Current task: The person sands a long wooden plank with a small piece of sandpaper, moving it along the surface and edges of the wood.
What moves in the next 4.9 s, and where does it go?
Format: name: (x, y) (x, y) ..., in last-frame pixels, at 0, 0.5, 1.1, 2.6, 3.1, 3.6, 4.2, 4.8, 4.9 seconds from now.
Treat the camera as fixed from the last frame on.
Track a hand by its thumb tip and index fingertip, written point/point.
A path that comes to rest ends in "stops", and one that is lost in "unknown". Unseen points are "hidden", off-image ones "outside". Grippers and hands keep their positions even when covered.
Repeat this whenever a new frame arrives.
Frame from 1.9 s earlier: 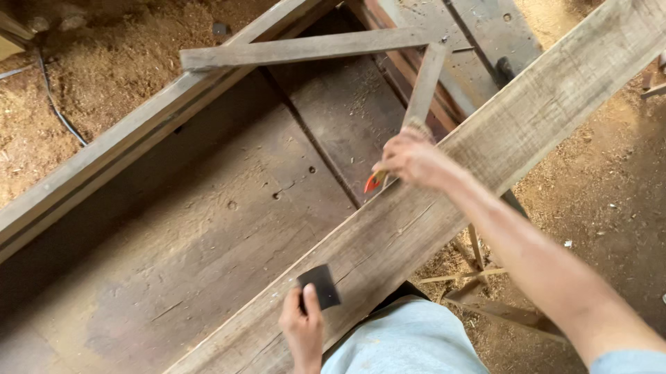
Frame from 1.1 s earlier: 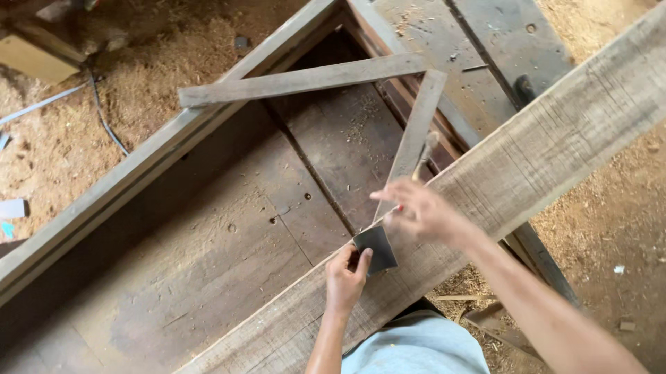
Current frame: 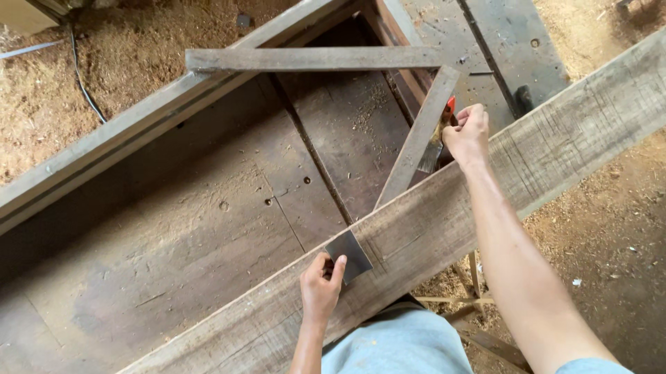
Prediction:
small dark piece of sandpaper: (348, 257) (355, 237) (355, 238) (347, 236) (319, 255) (357, 225) (365, 226) (364, 219) (330, 242)
paintbrush with red-tipped yellow handle: (438, 136) (450, 113) (407, 137) (371, 161) stops
left hand: (342, 257)/(334, 265) (349, 238)/(343, 246) (350, 242)/(343, 250) (301, 273)/(297, 263) stops
right hand: (441, 119)/(453, 101) (455, 97)/(457, 87) (415, 124)/(425, 96) (342, 258)/(333, 248) (332, 254)/(320, 247) (335, 249)/(328, 231) (348, 240)/(340, 227) (338, 235)/(332, 227) (336, 241)/(329, 240)

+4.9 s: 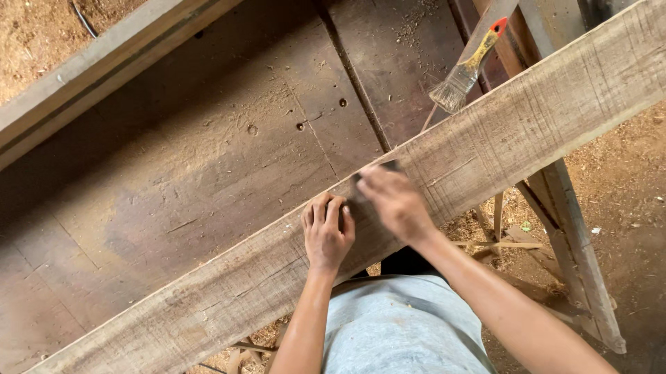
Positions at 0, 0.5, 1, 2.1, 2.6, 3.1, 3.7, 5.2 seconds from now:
small dark piece of sandpaper: (376, 177) (408, 162) (382, 203) (348, 189) (381, 167) (335, 200) (361, 199) (337, 207)
left hand: (346, 208)/(341, 199) (344, 209)/(340, 199) (345, 218)/(340, 199) (333, 227)/(321, 213) (330, 221)/(318, 213) (321, 226)/(316, 209) (310, 226)/(308, 211) (298, 232)/(283, 214)
right hand: (383, 175)/(373, 174) (396, 180)/(385, 171) (382, 199)/(372, 187) (362, 194)/(343, 186) (359, 186)/(347, 168) (334, 201)/(329, 182) (353, 209)/(352, 189) (333, 210)/(334, 201)

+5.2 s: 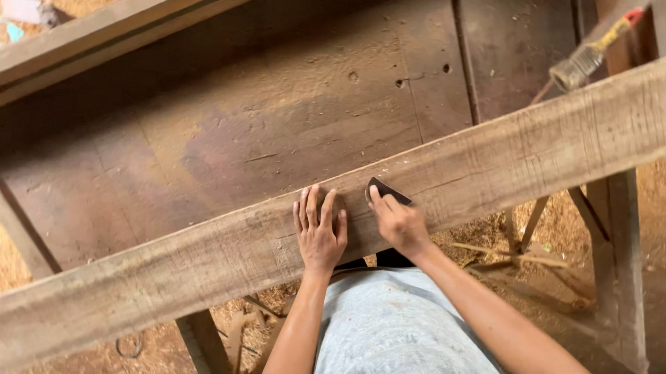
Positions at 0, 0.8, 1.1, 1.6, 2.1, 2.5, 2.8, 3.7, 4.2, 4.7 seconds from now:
small dark piece of sandpaper: (386, 193) (393, 159) (383, 161) (353, 177) (388, 167) (380, 171) (378, 166) (370, 166) (367, 173) (361, 168)
left hand: (342, 211)/(333, 190) (334, 210)/(323, 189) (335, 204)/(322, 185) (334, 202)/(321, 184) (333, 200)/(321, 181) (333, 200)/(321, 181) (333, 199)/(321, 180) (328, 199)/(316, 181) (314, 199)/(305, 180) (306, 204)/(300, 182)
right hand: (383, 196)/(382, 188) (380, 172)/(379, 149) (367, 192)/(363, 162) (347, 193)/(346, 159) (371, 185)/(375, 158) (373, 180)/(378, 153) (374, 176)/(376, 146) (353, 182)/(358, 152) (364, 180)/(374, 151) (329, 183)/(344, 154)

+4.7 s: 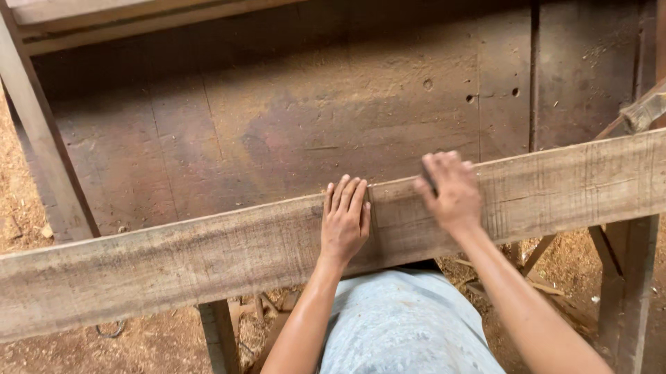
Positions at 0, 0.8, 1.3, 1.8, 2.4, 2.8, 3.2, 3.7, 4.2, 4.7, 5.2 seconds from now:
small dark piece of sandpaper: (433, 175) (416, 175) (396, 183) (430, 176) (420, 187) (427, 177) (418, 190) (409, 200) (443, 182) (379, 185) (368, 198)
left hand: (367, 203)/(362, 180) (355, 195)/(350, 180) (355, 196)/(352, 179) (355, 197)/(352, 181) (357, 198)/(355, 183) (359, 196)/(357, 178) (357, 196)/(354, 177) stops
right hand: (398, 184)/(412, 158) (393, 186)/(404, 159) (389, 190)/(398, 163) (396, 183)/(410, 161) (413, 200)/(421, 165) (408, 198)/(415, 163) (406, 207)/(413, 176) (401, 204)/(414, 196) (412, 189)/(414, 198) (390, 190)/(390, 191) (381, 210)/(377, 197)

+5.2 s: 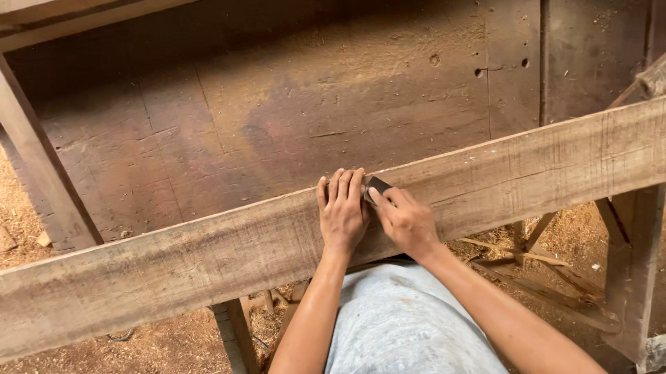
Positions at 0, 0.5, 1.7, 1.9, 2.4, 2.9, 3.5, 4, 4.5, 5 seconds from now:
small dark piece of sandpaper: (377, 189) (396, 174) (426, 176) (398, 180) (467, 167) (417, 183) (398, 173) (405, 181) (406, 178) (410, 177)
left hand: (362, 190)/(358, 169) (336, 194)/(330, 175) (341, 193)/(337, 174) (346, 192)/(339, 168) (358, 195)/(353, 170) stops
right hand: (391, 201)/(386, 188) (388, 191)/(385, 179) (404, 190)/(400, 190) (411, 192)/(401, 181) (444, 183)/(437, 170) (418, 193)/(406, 180) (394, 191)/(398, 188) (397, 197)/(388, 182) (393, 209)/(390, 183) (391, 198)/(385, 166)

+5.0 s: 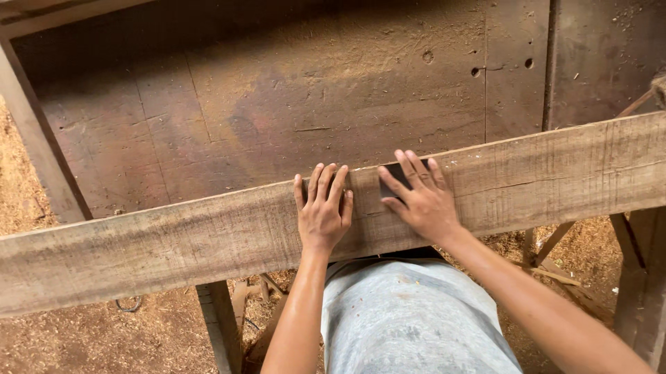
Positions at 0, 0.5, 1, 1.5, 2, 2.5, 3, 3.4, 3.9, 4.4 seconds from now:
small dark piece of sandpaper: (400, 179) (388, 168) (426, 147) (445, 155) (378, 163) (373, 164) (367, 165) (359, 165) (342, 166) (345, 170)
left hand: (349, 192)/(342, 165) (349, 192)/(343, 166) (349, 189)/(343, 165) (348, 191)/(342, 164) (348, 191)/(344, 163) (349, 192)/(339, 164) (266, 197)/(260, 175) (257, 193)/(256, 176) (251, 193)/(250, 174) (286, 183)/(286, 165)
right hand: (378, 199)/(374, 165) (372, 185)/(370, 143) (382, 179)/(375, 147) (413, 171)/(419, 136) (390, 169)/(380, 154) (388, 170)/(375, 154) (350, 171)/(354, 163) (334, 167)/(337, 147) (348, 168)/(335, 160) (343, 174)/(339, 168)

